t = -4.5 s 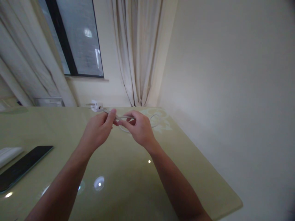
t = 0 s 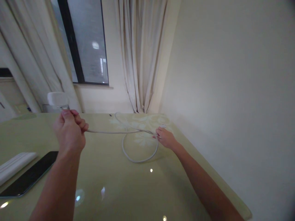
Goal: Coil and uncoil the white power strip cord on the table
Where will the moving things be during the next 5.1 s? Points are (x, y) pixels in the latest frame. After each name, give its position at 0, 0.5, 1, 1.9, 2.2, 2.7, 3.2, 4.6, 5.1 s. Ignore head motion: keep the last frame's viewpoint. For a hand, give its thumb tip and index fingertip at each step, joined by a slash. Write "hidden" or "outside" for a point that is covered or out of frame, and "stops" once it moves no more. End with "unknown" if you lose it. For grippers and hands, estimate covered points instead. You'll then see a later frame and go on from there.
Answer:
white power strip with cord: (128, 133) (139, 136) (134, 138) (136, 126) (134, 126) (127, 127) (123, 130) (130, 148) (140, 134)
right hand: (154, 135)/(157, 135) (195, 127)/(196, 131) (153, 113)/(149, 111) (134, 116)/(131, 117) (139, 113)/(132, 120) (137, 112)/(139, 114) (132, 124)/(127, 117) (144, 145)/(140, 129) (202, 120)/(197, 137)

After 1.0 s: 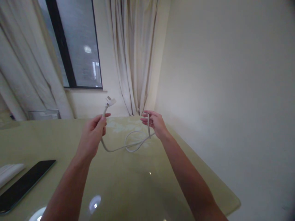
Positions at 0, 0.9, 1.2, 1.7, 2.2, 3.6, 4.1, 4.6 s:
white power strip with cord: (130, 141) (132, 128) (130, 129) (123, 130) (119, 134) (127, 150) (137, 136) (136, 143)
right hand: (147, 115)/(144, 113) (130, 119)/(127, 120) (134, 115)/(128, 123) (132, 115)/(134, 117) (128, 127)/(122, 121) (140, 146)/(136, 131) (192, 119)/(189, 135) (144, 121)/(148, 131)

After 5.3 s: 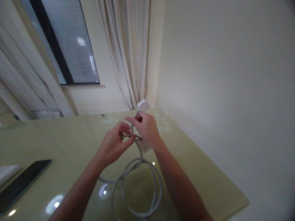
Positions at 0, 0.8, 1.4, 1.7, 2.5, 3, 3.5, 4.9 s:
white power strip with cord: (137, 163) (131, 160) (131, 158) (130, 157) (129, 150) (126, 145) (125, 146) (118, 137)
left hand: (135, 135)/(130, 131) (124, 130)/(124, 130) (120, 133)/(126, 131) (117, 133)/(123, 131) (118, 125)/(120, 124) (108, 116)/(110, 118) (109, 117)/(111, 119) (106, 115)/(113, 119)
right hand: (125, 116)/(135, 126) (125, 125)/(122, 130) (120, 133)/(120, 136) (119, 131)/(121, 135) (130, 124)/(123, 121) (125, 131)/(123, 127) (126, 133)/(127, 129) (121, 129)/(122, 128)

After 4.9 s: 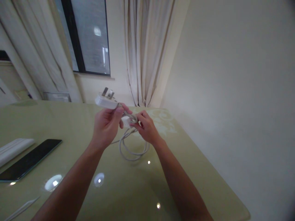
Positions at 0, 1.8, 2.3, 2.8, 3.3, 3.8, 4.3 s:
white power strip with cord: (129, 130) (135, 125) (145, 126) (153, 130) (152, 136) (139, 148) (141, 156)
left hand: (124, 106)/(128, 112) (116, 106)/(130, 120) (133, 112)/(134, 120) (153, 132)/(155, 138) (141, 141)/(146, 146) (88, 136)/(95, 137) (113, 138)/(114, 136)
right hand: (131, 123)/(132, 122) (145, 114)/(144, 112) (156, 116)/(155, 114) (154, 119)/(153, 114) (154, 121)/(152, 119) (153, 127)/(148, 125) (154, 136)/(157, 136)

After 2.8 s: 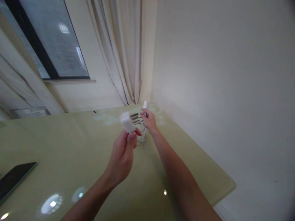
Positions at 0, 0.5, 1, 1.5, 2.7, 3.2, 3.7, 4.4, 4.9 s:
white power strip with cord: (140, 128) (139, 134) (127, 148) (133, 155) (134, 160) (135, 159) (129, 156) (122, 158) (120, 158)
left hand: (133, 131)/(139, 136) (118, 145)/(128, 148) (51, 155)/(65, 152) (100, 145)/(100, 143) (112, 149)/(111, 150) (126, 162)/(122, 151) (116, 156)/(116, 153) (117, 155)/(114, 150) (115, 156)/(115, 146)
right hand: (141, 115)/(140, 110) (142, 117)/(140, 116) (141, 123)/(136, 123) (143, 133)/(146, 132) (151, 127)/(152, 135) (141, 136)/(144, 130) (141, 135)/(142, 133) (135, 144)/(133, 136) (133, 145)/(128, 137)

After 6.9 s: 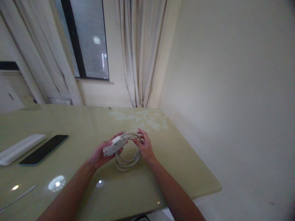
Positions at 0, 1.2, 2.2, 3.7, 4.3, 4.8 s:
white power strip with cord: (124, 149) (95, 133) (106, 135) (137, 112) (141, 112) (133, 116)
left hand: (114, 142)/(123, 134) (123, 145)/(130, 137) (102, 134)/(101, 136) (125, 112)/(125, 115) (129, 115)/(126, 124) (125, 112)/(128, 113)
right hand: (134, 139)/(137, 130) (124, 149)/(121, 144) (126, 141)/(127, 135) (147, 102)/(143, 104) (147, 105)/(143, 103) (134, 116)/(130, 114)

